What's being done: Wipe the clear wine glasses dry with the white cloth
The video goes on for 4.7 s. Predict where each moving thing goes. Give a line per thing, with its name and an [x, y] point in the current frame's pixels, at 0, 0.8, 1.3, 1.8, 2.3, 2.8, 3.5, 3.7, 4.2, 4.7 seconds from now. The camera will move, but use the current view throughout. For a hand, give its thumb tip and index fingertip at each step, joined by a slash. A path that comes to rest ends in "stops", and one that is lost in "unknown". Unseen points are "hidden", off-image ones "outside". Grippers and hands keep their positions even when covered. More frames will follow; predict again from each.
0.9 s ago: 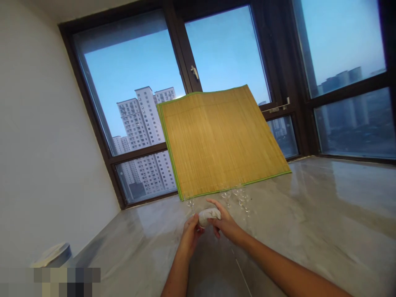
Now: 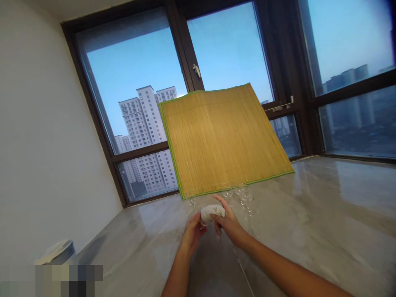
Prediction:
white cloth: [212, 213] [213, 210] [219, 203] [215, 215] [209, 231] [208, 251] stops
clear wine glass: [205, 219] [206, 216] [200, 214] [192, 216] [190, 217] [207, 214] [228, 200] [229, 198] stops
left hand: [200, 213]/[203, 216] [199, 213]/[201, 219] [191, 209]/[199, 212] [184, 211]/[192, 210] [182, 209]/[187, 210] unknown
right hand: [211, 213]/[213, 196] [213, 211]/[213, 197] [218, 202]/[221, 193] [212, 216]/[217, 202] [208, 234]/[208, 209] [209, 219]/[214, 195] [225, 200]/[231, 185] [226, 200]/[230, 185] [226, 198]/[225, 185] [229, 198]/[225, 185]

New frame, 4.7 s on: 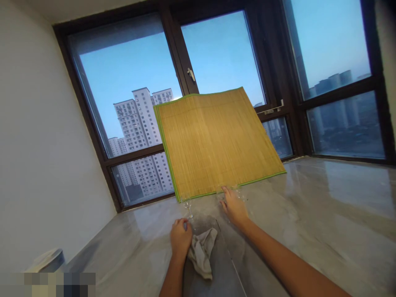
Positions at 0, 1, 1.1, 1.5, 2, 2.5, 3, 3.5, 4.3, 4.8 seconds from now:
white cloth: [202, 252] [202, 252] [202, 252] [197, 255] [202, 241] [205, 227] [203, 219] [214, 208] [209, 217] [212, 209]
clear wine glass: [187, 206] [187, 206] [187, 206] [187, 206] [181, 216] [185, 221] [194, 222] [204, 219] stops
left hand: [187, 223]/[189, 223] [198, 226]/[195, 221] [198, 227]/[196, 221] [190, 222]/[191, 225] [181, 221]/[173, 216] [186, 214]/[184, 213] [197, 227]/[194, 215] [203, 223]/[199, 218] [201, 219]/[197, 215] [203, 220]/[199, 214]
right hand: [224, 200]/[220, 187] [208, 224]/[202, 214] [207, 228]/[200, 218] [200, 262]/[192, 224] [207, 232]/[200, 213] [214, 233]/[205, 208] [211, 225]/[204, 204] [220, 215]/[215, 197] [208, 216]/[208, 202] [218, 214]/[213, 196]

